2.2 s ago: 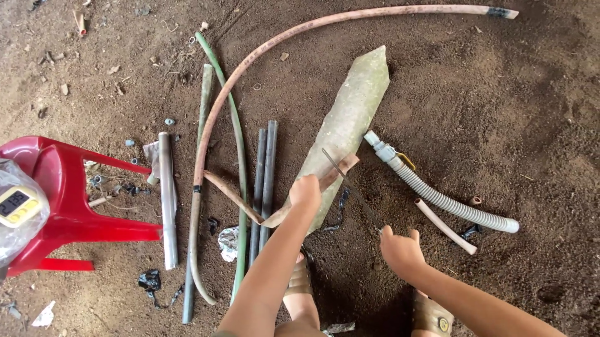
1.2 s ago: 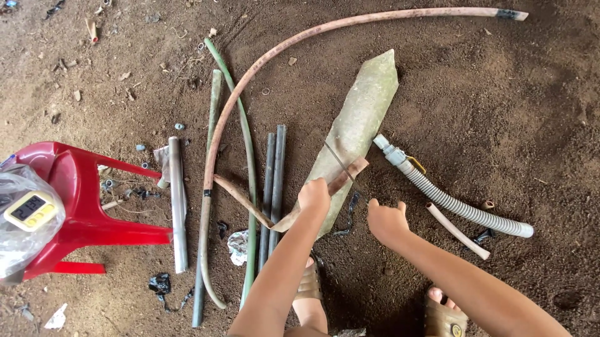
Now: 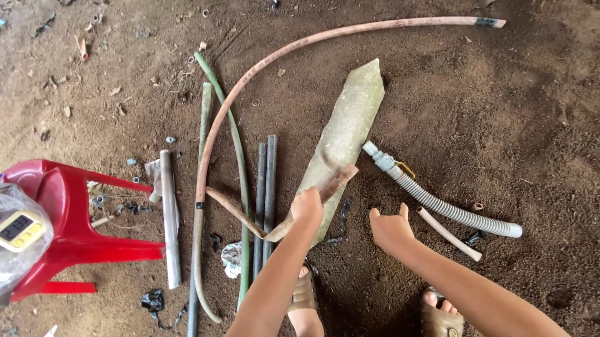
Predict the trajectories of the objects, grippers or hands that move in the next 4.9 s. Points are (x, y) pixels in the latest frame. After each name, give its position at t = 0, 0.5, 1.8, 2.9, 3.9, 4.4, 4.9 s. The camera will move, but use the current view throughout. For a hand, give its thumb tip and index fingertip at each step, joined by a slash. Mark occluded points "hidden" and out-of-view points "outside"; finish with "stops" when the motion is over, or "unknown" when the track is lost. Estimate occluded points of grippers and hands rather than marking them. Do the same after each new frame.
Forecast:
thin hacksaw blade: (347, 183) (363, 201) (353, 191) (343, 184) (344, 180) (355, 199) (341, 174)
right hand: (391, 228)/(379, 214) (410, 256)/(399, 242) (403, 242)/(389, 227) (389, 235)/(378, 220) (384, 227)/(374, 211) (405, 254)/(394, 230) (371, 220)/(365, 202)

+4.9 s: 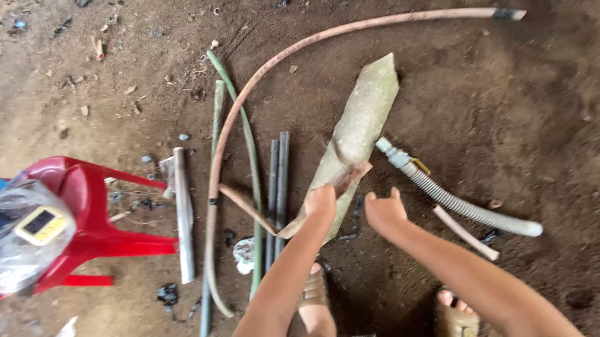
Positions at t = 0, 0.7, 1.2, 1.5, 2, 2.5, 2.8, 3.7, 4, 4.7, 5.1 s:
thin hacksaw blade: (352, 171) (368, 195) (353, 175) (362, 180) (369, 194) (354, 176) (369, 193) (357, 177) (374, 199) (358, 179) (375, 199)
left hand: (327, 199)/(327, 198) (331, 200)/(327, 198) (329, 201)/(326, 200) (330, 200)/(327, 198) (332, 197)/(329, 198) (328, 198)/(328, 198) (331, 199)/(327, 198) (329, 196)/(329, 197) (329, 195)/(331, 196) (337, 205)/(330, 196) (332, 200)/(329, 198)
right hand: (382, 218)/(376, 200) (413, 254)/(407, 229) (382, 217)/(376, 194) (399, 232)/(390, 208) (415, 250)/(407, 227) (396, 223)/(384, 204) (412, 251)/(404, 224) (404, 228)/(391, 206) (428, 258)/(412, 237) (398, 225)/(389, 208) (415, 253)/(420, 249)

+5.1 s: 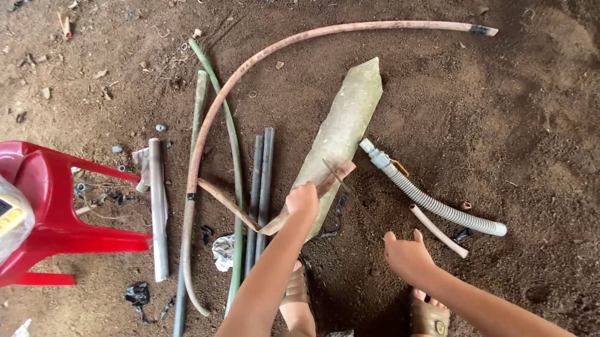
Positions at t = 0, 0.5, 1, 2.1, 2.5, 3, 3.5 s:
thin hacksaw blade: (354, 197) (337, 177) (353, 192) (341, 181) (359, 202) (339, 171) (354, 186)
right hand: (391, 250)/(395, 245) (375, 221)/(368, 205) (408, 248)/(399, 234) (386, 230)/(374, 212) (401, 258)/(401, 245) (370, 214)/(363, 196) (396, 243)/(386, 224)

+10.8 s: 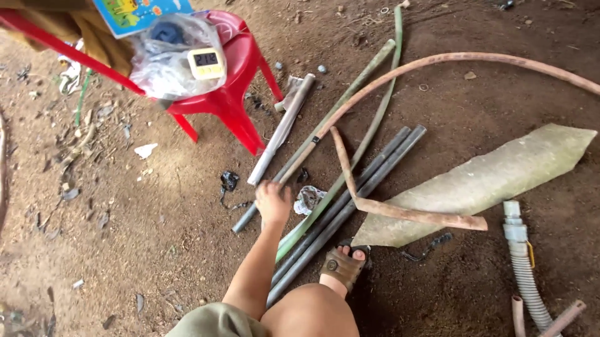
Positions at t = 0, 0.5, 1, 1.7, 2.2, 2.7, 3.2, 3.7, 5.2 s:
thin hacksaw blade: hidden hidden hidden (551, 318) outside outside stops
long gray-green pipe: (311, 140) (316, 137) (321, 141) (315, 126) (423, 131) (499, 175) stops
left hand: (287, 191)/(280, 187) (258, 220)/(241, 214) (257, 223)/(253, 217) (279, 206)/(271, 212) (427, 196)/(427, 198) (529, 248)/(527, 262) (525, 257)/(527, 275) (522, 262)/(526, 280) (518, 262)/(530, 283)

